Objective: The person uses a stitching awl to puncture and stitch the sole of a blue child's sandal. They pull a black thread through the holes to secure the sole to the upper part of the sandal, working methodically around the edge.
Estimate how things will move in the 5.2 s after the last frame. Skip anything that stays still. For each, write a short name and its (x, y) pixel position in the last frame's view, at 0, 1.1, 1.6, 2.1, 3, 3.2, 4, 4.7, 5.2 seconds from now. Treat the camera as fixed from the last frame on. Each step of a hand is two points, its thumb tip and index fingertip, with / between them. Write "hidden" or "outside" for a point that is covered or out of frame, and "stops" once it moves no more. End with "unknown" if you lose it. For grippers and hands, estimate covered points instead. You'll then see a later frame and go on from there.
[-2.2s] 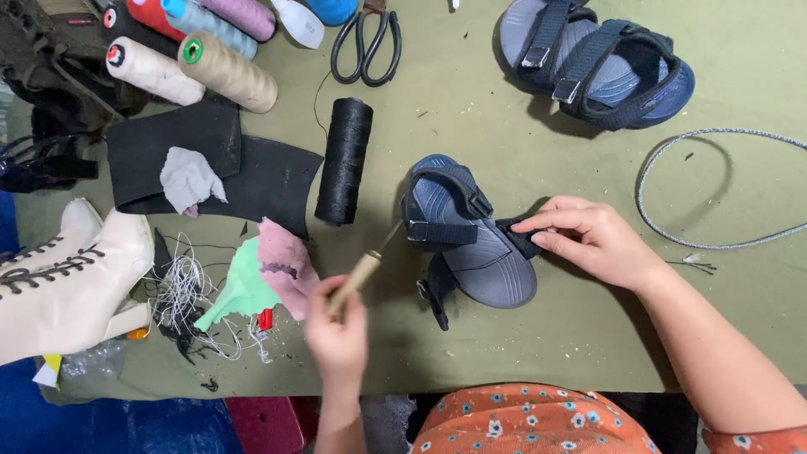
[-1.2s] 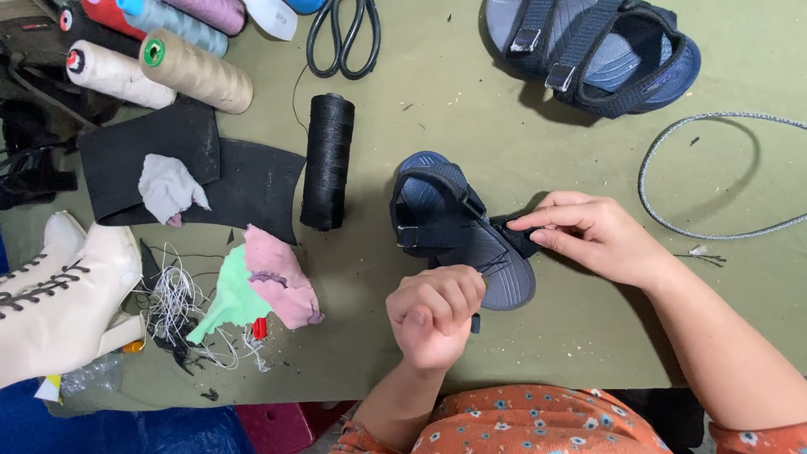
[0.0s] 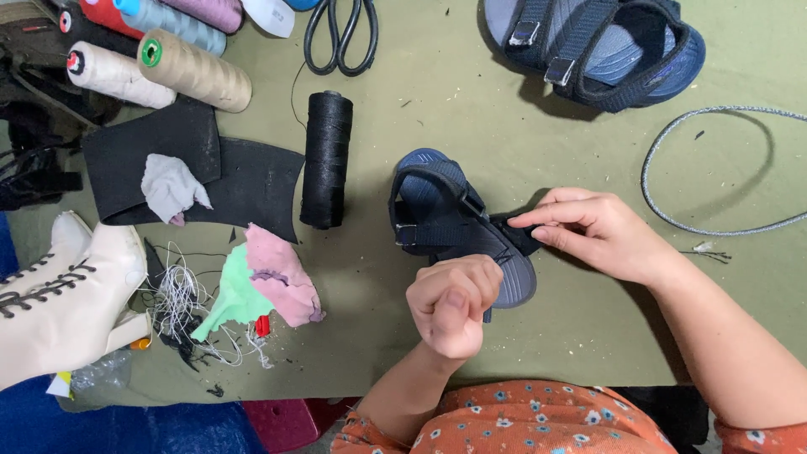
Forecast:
blue child's sandal: (462, 227) (461, 224) (444, 215) (444, 215) (444, 215) (444, 215) (444, 215) (465, 218) (463, 203)
wooden-handled stitching awl: hidden hidden hidden hidden hidden hidden hidden (429, 299) (504, 286)
strand of black thread: (704, 253) (704, 253) (704, 253) (704, 253) (704, 253) (704, 253) (704, 253) (525, 186) (525, 171)
left hand: (462, 290)/(473, 316) (495, 284)/(503, 310) (447, 385)/(474, 368) (448, 327)/(462, 308) (478, 280)/(459, 273) (466, 345)/(478, 265) (468, 316)/(491, 319) (442, 320)/(429, 278) (511, 301)/(509, 269)
right hand: (537, 232)/(511, 224) (539, 234)/(513, 228) (455, 372)/(448, 312) (435, 368)/(426, 315) (456, 335)/(440, 299) (452, 350)/(435, 316) (502, 287)/(478, 271) (544, 256)/(552, 233) (529, 117)/(537, 154)

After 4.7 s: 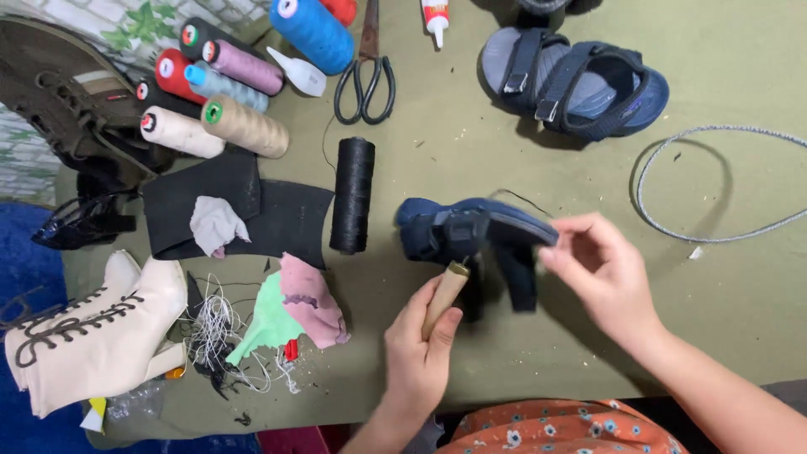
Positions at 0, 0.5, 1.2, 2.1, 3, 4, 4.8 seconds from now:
blue child's sandal: (474, 231) (471, 215) (467, 184) (503, 266) (512, 263) (517, 267) (521, 265)
wooden-handled stitching awl: (445, 296) (509, 281) (473, 250) (471, 322) (496, 318) (499, 314) (511, 316)
strand of black thread: (523, 199) (521, 187) (518, 169) (541, 246) (556, 240) (563, 239) (565, 236)
left hand: (456, 312)/(444, 279) (515, 291)/(514, 268) (482, 259)/(467, 244) (471, 329)/(466, 307) (494, 321)/(491, 331) (502, 319)/(495, 331) (509, 315)/(503, 338)
right hand: (543, 256)/(549, 237) (517, 138)/(527, 167) (530, 213)/(530, 191) (551, 317)/(529, 256) (561, 306)/(537, 255) (566, 308)/(539, 255) (576, 301)/(543, 251)

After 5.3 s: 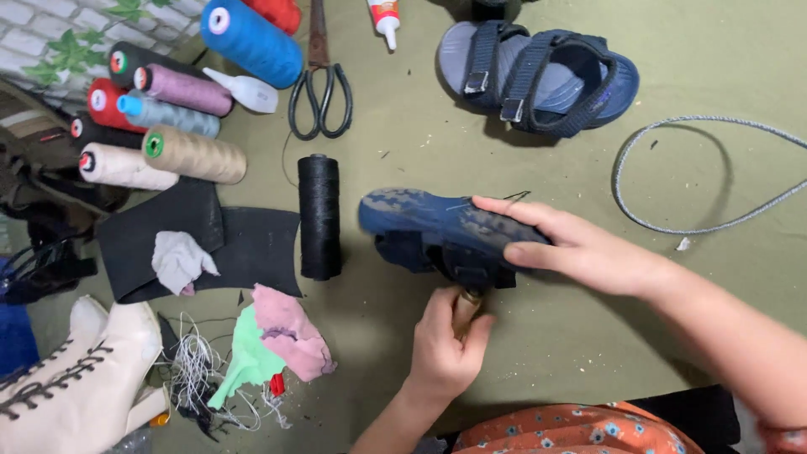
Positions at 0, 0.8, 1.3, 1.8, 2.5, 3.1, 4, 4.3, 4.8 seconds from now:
blue child's sandal: (451, 231) (444, 196) (453, 266) (454, 246) (439, 244) (436, 261) (431, 266) (442, 250) (543, 251)
wooden-handled stitching awl: (464, 310) (464, 247) (421, 321) (429, 314) (428, 304) (424, 312) (419, 323) (414, 313) hidden
strand of black thread: (514, 197) hidden hidden hidden hidden (481, 230) hidden hidden hidden
left hand: (482, 316)/(467, 298) (479, 257)/(458, 233) (420, 331)/(425, 305) (426, 320)/(421, 297) (436, 313)/(411, 301) (436, 335)/(414, 352) (434, 340)/(410, 328) (436, 326)/(412, 322) (486, 307)/(479, 282)
right hand: (510, 259)/(479, 200) (498, 175)/(488, 148) (511, 369)/(483, 254) (492, 348)/(454, 268) (476, 342)/(457, 279) (471, 358)/(454, 298) (469, 365)/(449, 305) (464, 357)/(443, 281) (495, 373)/(505, 290)

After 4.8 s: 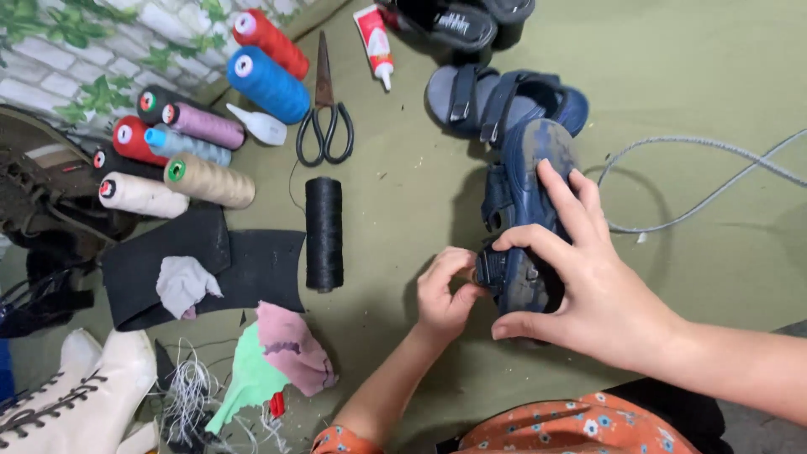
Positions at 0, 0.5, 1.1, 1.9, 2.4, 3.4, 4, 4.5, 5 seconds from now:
blue child's sandal: (527, 221) (532, 252) (506, 270) (448, 284) (449, 269) (467, 287) (467, 283) (474, 279) (477, 278)
wooden-handled stitching awl: hidden hidden hidden (423, 350) (426, 314) (433, 371) (445, 369) (456, 343) (458, 328)
strand of black thread: hidden hidden hidden hidden (498, 230) (507, 257) (507, 253) (513, 250) (515, 249)
left hand: (483, 284)/(475, 268) (497, 315)/(491, 320) (484, 333)/(487, 310) (439, 364)/(422, 337) (421, 324)/(419, 307) (431, 373)/(432, 374) (447, 369)/(434, 372) (455, 348)/(447, 340) (456, 329)/(449, 320)
right hand: (495, 331)/(499, 255) (503, 374)/(508, 299) (491, 409)/(490, 332) (498, 345)/(441, 288) (505, 319)/(452, 241) (514, 343)/(454, 272) (516, 335)/(457, 268) (521, 326)/(460, 263) (526, 323)/(461, 260)

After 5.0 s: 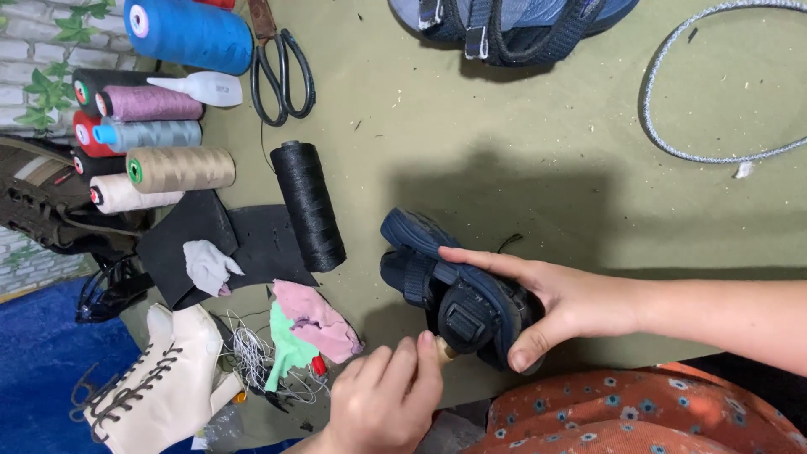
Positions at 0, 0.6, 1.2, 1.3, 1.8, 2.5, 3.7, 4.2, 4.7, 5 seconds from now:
blue child's sandal: (456, 290) (466, 219) (468, 222) (470, 223) (473, 217) (472, 216) (483, 221) (484, 221) (450, 243) (466, 236)
wooden-handled stitching awl: (441, 349) (442, 311) (443, 300) (449, 297) (449, 321) (468, 301) (467, 323) (470, 307) (429, 328) (455, 314)
strand of black thread: (509, 241) hidden hidden hidden hidden hidden hidden hidden (509, 228) (562, 193)
left hand: (438, 351)/(429, 340) (389, 367)/(332, 316) (449, 323)/(424, 296) (448, 321)/(427, 283) (448, 305)/(475, 332) (472, 312)/(476, 300) (469, 306)/(503, 315) (482, 314)/(477, 310) (423, 328)/(456, 318) (457, 317)/(461, 322)
right hand: (514, 366)/(444, 253) (538, 274)/(460, 183) (542, 283)/(464, 190) (538, 272)/(463, 190) (532, 267)/(462, 189) (534, 271)/(469, 190) (537, 277)/(475, 192) (532, 284)/(475, 196) (572, 209)/(530, 185) (644, 155)/(641, 168)

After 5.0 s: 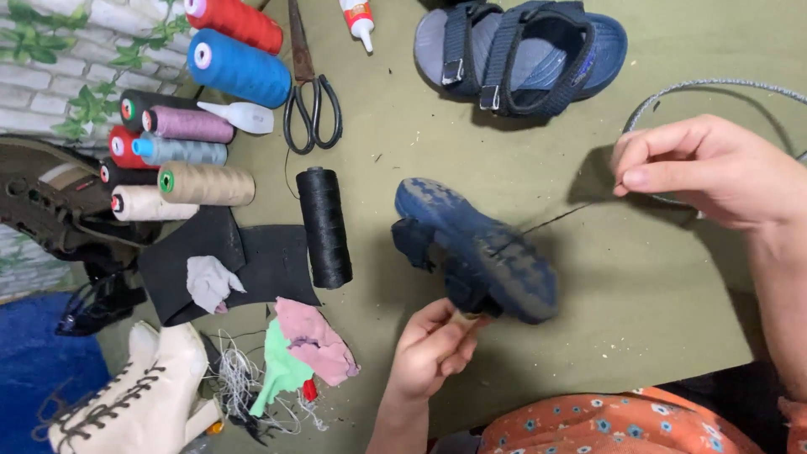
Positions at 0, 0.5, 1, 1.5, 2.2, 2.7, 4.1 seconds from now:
wooden-handled stitching awl: (462, 323) (486, 316) (483, 318) (483, 319) (488, 320) (492, 319) (496, 320)
strand of black thread: (561, 216) (514, 231) (523, 251) (560, 215) (528, 239) (557, 227) (544, 249)
left hand: (464, 326)/(466, 331) (483, 321)/(503, 319) (478, 322)/(500, 322) (479, 324)/(498, 326) (482, 324)/(502, 324) (487, 323)/(507, 323) (493, 323)/(512, 322)
right hand: (628, 185)/(625, 197) (547, 236)/(557, 248) (544, 247)/(560, 253) (609, 196)/(613, 213) (546, 244)/(501, 183) (597, 204)/(558, 181) (553, 247)/(543, 240)

